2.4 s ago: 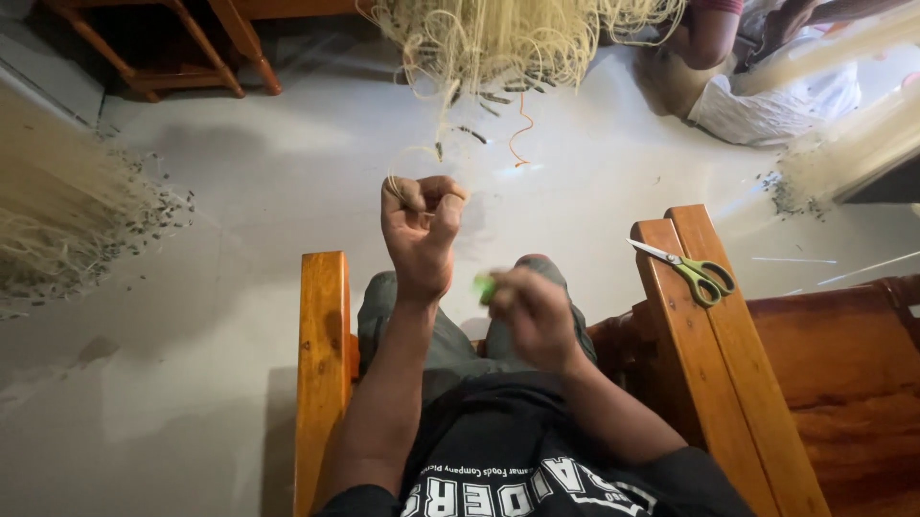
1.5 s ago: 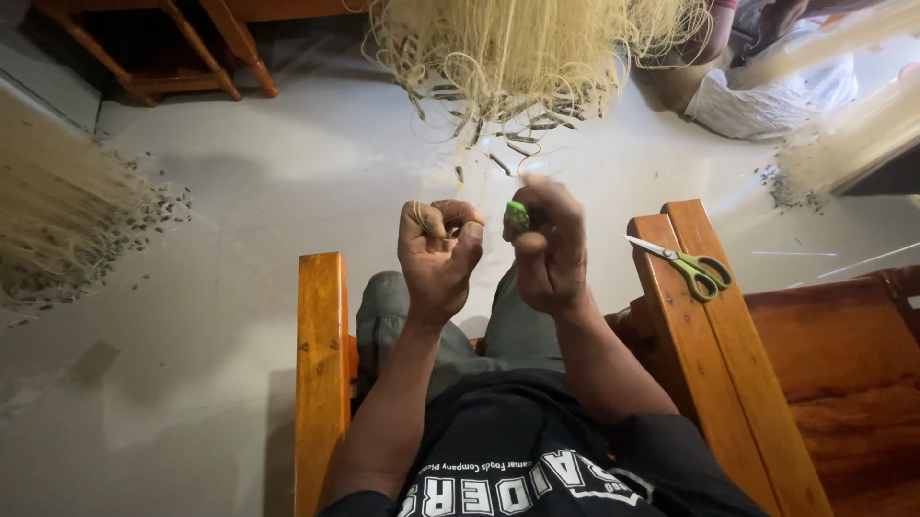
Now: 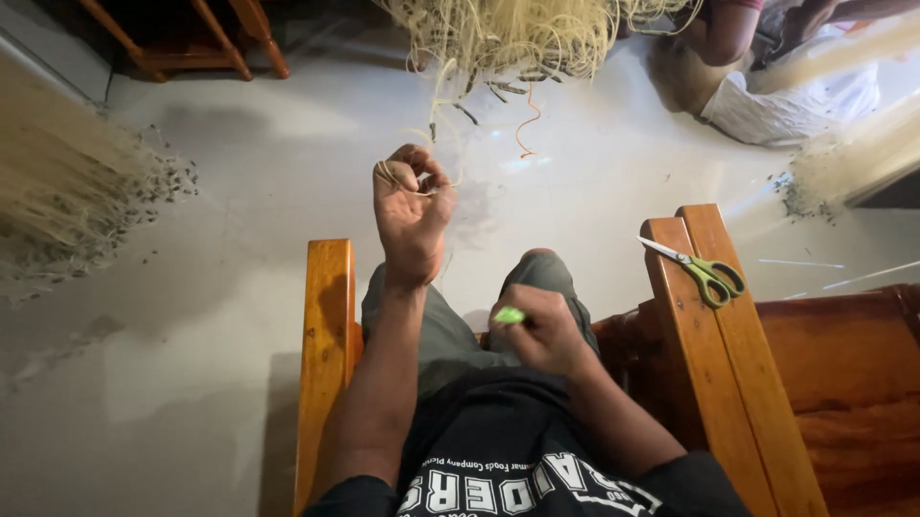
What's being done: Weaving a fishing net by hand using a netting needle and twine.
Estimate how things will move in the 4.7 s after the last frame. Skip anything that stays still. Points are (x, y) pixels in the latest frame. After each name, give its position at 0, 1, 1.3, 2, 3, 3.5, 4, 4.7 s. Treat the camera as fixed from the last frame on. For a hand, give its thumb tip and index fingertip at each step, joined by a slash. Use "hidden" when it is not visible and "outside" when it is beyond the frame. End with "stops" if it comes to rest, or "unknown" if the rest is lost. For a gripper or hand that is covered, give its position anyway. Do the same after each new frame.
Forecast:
green netting needle: (509, 316) (465, 249) (596, 206) (616, 281) (480, 190) (561, 333) (517, 266) (563, 259)
fishing net edge line with sinkers: (420, 187) (451, 218) (445, 211) (438, 190) (436, 197) (453, 210) (446, 216) (438, 196)
left hand: (453, 188)/(411, 192) (413, 234)/(448, 220) (445, 233)/(439, 214) (473, 182)/(431, 202) (403, 184)/(425, 201) (408, 209)/(451, 211) (465, 217)/(436, 225) (453, 188)/(417, 202)
right hand: (500, 315)/(504, 324) (478, 250)/(471, 236) (594, 236)/(579, 219) (562, 276)/(551, 269) (478, 193)/(488, 171) (518, 335)/(521, 341) (491, 279)/(486, 282) (509, 241)/(497, 241)

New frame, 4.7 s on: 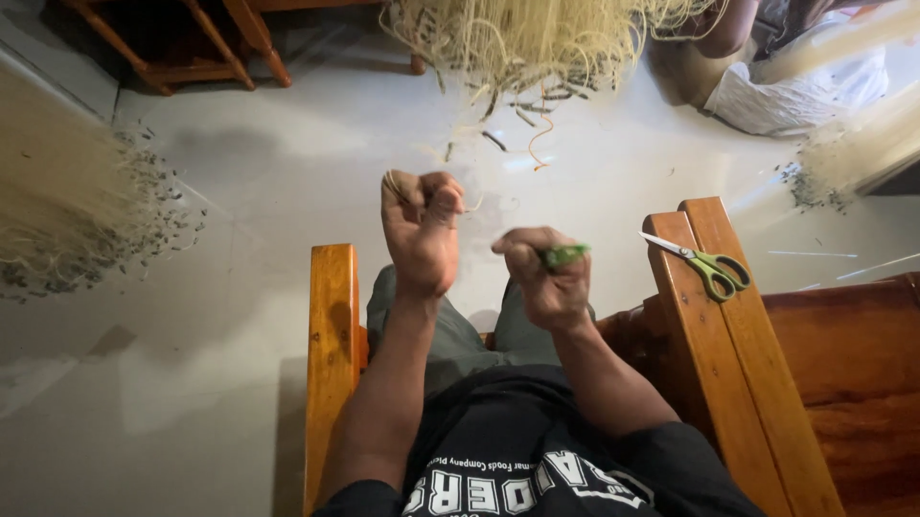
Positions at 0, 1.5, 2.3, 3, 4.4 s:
green netting needle: (561, 257) (833, 276) (775, 385) (495, 189) (493, 307)
fishing net edge line with sinkers: (434, 198) (448, 199) (429, 186) (433, 196) (436, 221)
left hand: (449, 190)/(414, 205) (441, 191)/(446, 192) (473, 194)/(423, 190) (434, 202)/(436, 195) (435, 224)/(441, 230)
right hand: (506, 241)/(494, 242) (894, 309)/(913, 278) (790, 380)/(795, 380) (497, 191)/(497, 181) (486, 307)/(471, 295)

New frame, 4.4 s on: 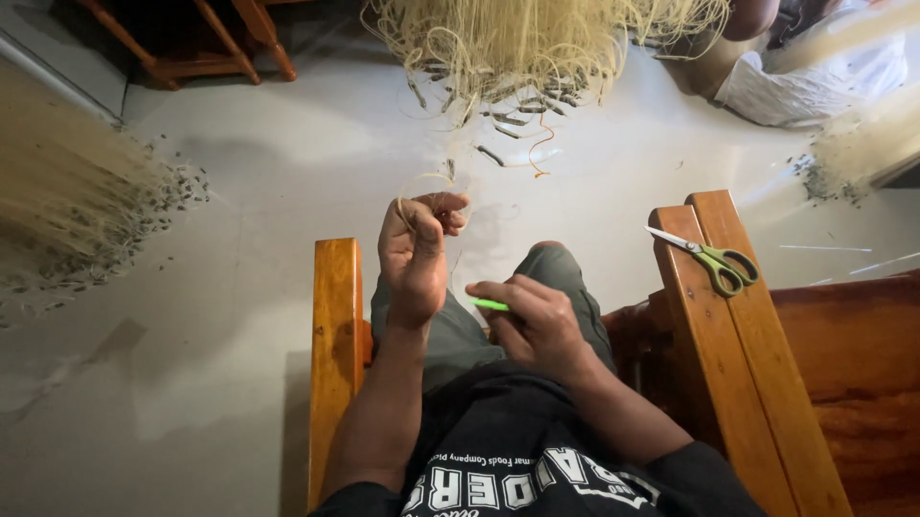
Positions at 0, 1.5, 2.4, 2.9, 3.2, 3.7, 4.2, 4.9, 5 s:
green netting needle: (492, 304) (522, 270) (462, 176) (592, 201) (542, 277) (508, 309) (489, 138) (497, 177) (621, 206)
fishing net edge line with sinkers: (434, 218) (424, 199) (440, 187) (430, 182) (437, 192) (434, 195) (416, 176) (458, 168) (465, 163)
left hand: (433, 221)/(439, 227) (445, 191)/(419, 207) (465, 171)/(452, 202) (446, 170)/(434, 198) (474, 173)/(432, 202) (478, 182)/(428, 196) (418, 158)/(421, 187) (472, 161)/(462, 181) (479, 153)/(474, 180)
right hand: (485, 305)/(470, 293) (553, 282)/(504, 242) (462, 192)/(466, 150) (603, 220)/(582, 208) (531, 291)/(515, 285) (520, 327)/(496, 286) (505, 134)/(524, 126) (503, 192)/(495, 160) (627, 214)/(601, 183)

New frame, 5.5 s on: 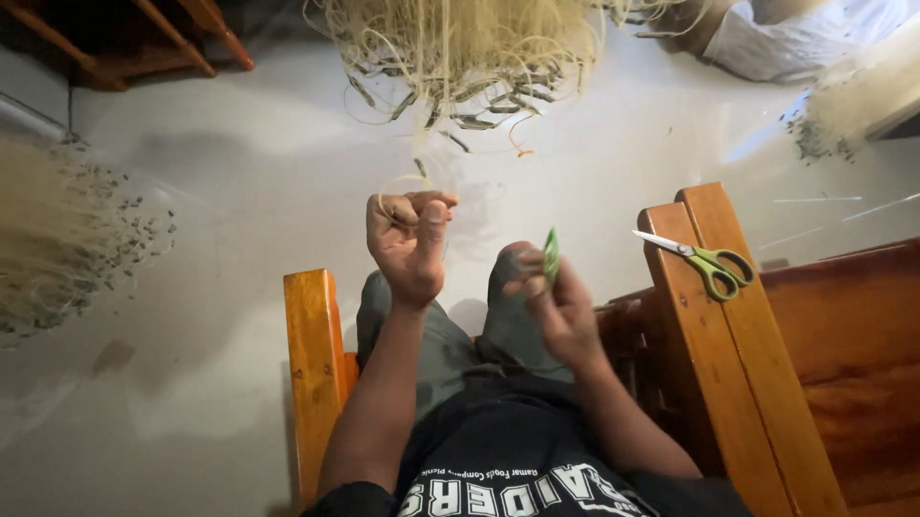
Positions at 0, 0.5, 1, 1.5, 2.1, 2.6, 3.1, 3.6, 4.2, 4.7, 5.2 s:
green netting needle: (551, 258) (522, 284) (443, 240) (400, 233) (396, 223) (410, 229) (416, 247) (416, 247) (411, 242) (350, 225) (441, 233)
green-handled scissors: (703, 261) (703, 261) (703, 261) (692, 258) (706, 265) (631, 228) (545, 192) (526, 189) (561, 174) (697, 235) (700, 251)
fishing net edge line with sinkers: (420, 214) (417, 199) (433, 188) (393, 192) (392, 186) (409, 194) (409, 212) (412, 213) (411, 200) (328, 192) (433, 197)
left hand: (442, 204)/(414, 227) (444, 198)/(411, 214) (444, 234)/(441, 222) (351, 200)/(377, 210) (355, 200)/(379, 210) (379, 211)/(406, 222) (379, 225)/(407, 234) (383, 229)/(412, 239) (371, 215)/(401, 226) (276, 190)/(303, 194) (405, 198)/(432, 199)
right hand: (531, 281)/(523, 261) (497, 292)/(483, 280) (461, 255)/(454, 237) (666, 255)/(677, 234) (724, 285)/(730, 260) (630, 258)/(644, 216) (559, 195)/(543, 164) (547, 181)/(522, 158) (577, 177)/(563, 147) (695, 248)/(709, 232) (714, 259)/(715, 228)

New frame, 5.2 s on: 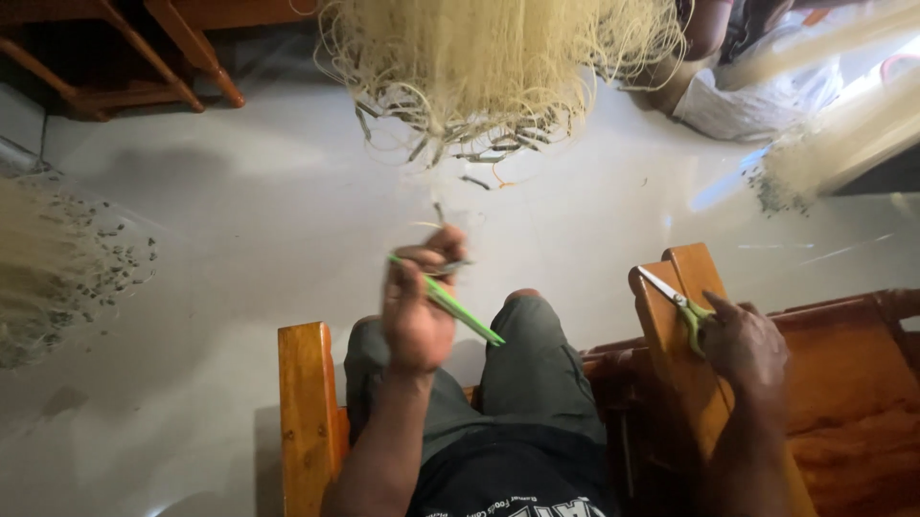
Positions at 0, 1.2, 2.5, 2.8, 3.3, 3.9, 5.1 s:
green netting needle: (447, 300) (638, 339) (568, 257) (534, 258) (579, 341) (605, 274) (583, 275)
fishing net edge line with sinkers: (440, 264) (503, 269) (362, 257) (409, 268) (489, 287) (460, 254) (469, 240)
left hand: (412, 265)/(438, 266) (471, 228)/(498, 219) (246, 244)/(236, 212) (341, 262)/(352, 243) (455, 264)/(487, 237) (432, 244)/(441, 230) (421, 236)/(444, 231)
right hand: (703, 321)/(702, 290) (626, 332)/(597, 316) (559, 234)/(544, 232) (524, 234)/(491, 245) (549, 322)/(529, 311) (609, 240)/(599, 236) (564, 251)/(550, 260)

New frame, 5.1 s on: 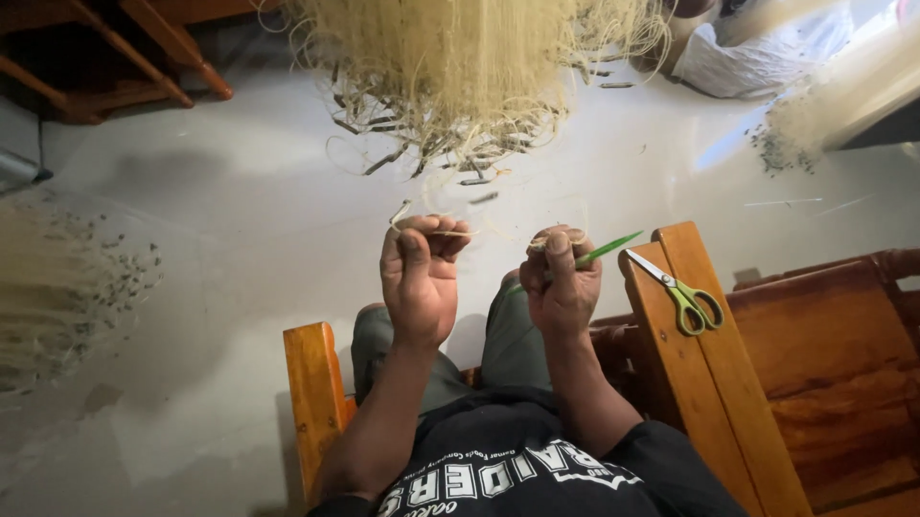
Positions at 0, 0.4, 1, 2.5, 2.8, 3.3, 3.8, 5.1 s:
green netting needle: (578, 261) (551, 253) (586, 236) (554, 240) (557, 241) (567, 232) (590, 223) (466, 239)
fishing net edge line with sinkers: (460, 234) (450, 249) (493, 227) (460, 226) (448, 235) (407, 240) (401, 229) (345, 232)
left hand: (410, 235)/(434, 228) (462, 254)/(420, 259) (483, 235)/(437, 252) (439, 238)/(407, 256) (392, 232)/(389, 229) (379, 235)/(378, 232) (382, 235)/(359, 214) (307, 234)/(271, 192)
right hand: (557, 238)/(544, 248) (529, 229)/(522, 244) (553, 208)/(547, 231) (530, 216)/(511, 209) (540, 213)/(521, 204) (561, 205)/(546, 196) (587, 191)/(571, 183) (440, 223)/(433, 214)

